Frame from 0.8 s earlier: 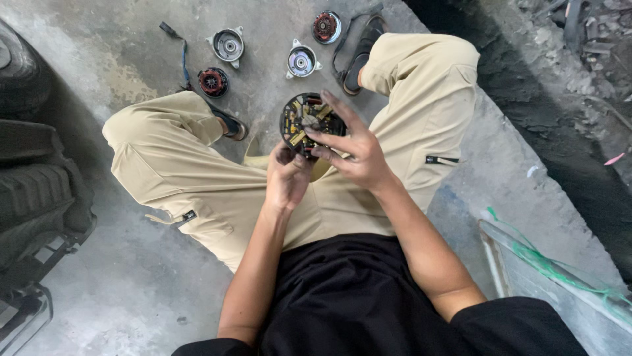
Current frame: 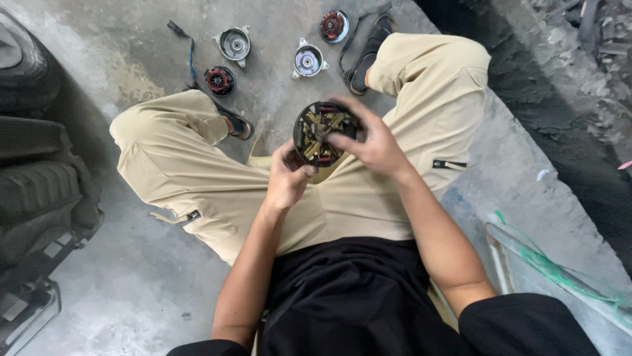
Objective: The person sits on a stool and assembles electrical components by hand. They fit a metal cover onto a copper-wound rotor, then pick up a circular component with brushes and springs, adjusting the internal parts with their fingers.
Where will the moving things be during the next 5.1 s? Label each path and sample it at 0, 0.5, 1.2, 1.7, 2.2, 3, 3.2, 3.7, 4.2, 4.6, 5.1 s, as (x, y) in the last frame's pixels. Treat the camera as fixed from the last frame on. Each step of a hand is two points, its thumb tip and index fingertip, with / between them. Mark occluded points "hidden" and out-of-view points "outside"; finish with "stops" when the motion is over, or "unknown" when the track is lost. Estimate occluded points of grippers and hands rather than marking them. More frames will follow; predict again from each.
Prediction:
round black brush holder with brass brushes and springs: (325, 133) (322, 134) (326, 134) (292, 124) (291, 157) (293, 147) (286, 121) (290, 97) (296, 73) (289, 110) (313, 172)
copper-wound rotor: (332, 26) (332, 26) (332, 26) (332, 26) (332, 30) (345, 35) (338, 39) (342, 42) (326, 10) (333, 18) (333, 18)
left hand: (319, 168)/(314, 135) (318, 171)/(310, 134) (318, 168)/(318, 137) (302, 148)/(293, 128) (287, 176)/(281, 164) (286, 160)/(288, 149) (276, 136)/(282, 124) (287, 115)/(287, 103) (298, 100)/(297, 85) (286, 148)/(292, 115) (309, 201)/(313, 155)
right hand: (331, 136)/(328, 96) (327, 131)/(324, 102) (325, 138)/(315, 97) (360, 74)/(360, 56) (330, 26)/(345, 10) (330, 25)/(349, 21) (323, 36)/(341, 25) (325, 30)/(345, 22) outside (305, 108)/(269, 75) (316, 177)/(278, 150)

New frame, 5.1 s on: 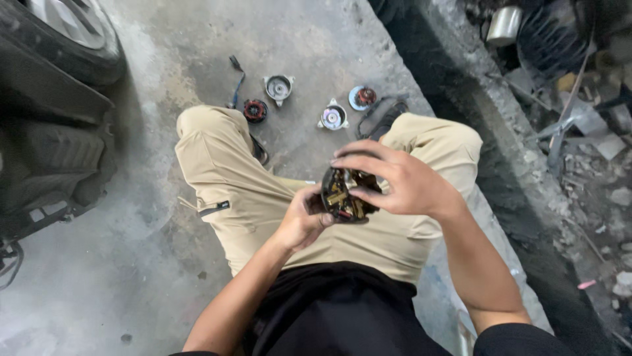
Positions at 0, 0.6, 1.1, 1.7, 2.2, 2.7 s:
round black brush holder with brass brushes and springs: (348, 193) (354, 186) (358, 192) (362, 191) (360, 186) (370, 199)
left hand: (335, 218)/(344, 184) (345, 218)/(347, 183) (333, 222)/(356, 187) (342, 228)/(351, 195) (347, 223)/(352, 190) (346, 230)/(364, 199)
right hand: (354, 195)/(335, 165) (361, 184)/(362, 169) (404, 178)/(403, 163) (396, 197)/(404, 180) (380, 199)/(390, 188) (383, 207)/(368, 155)

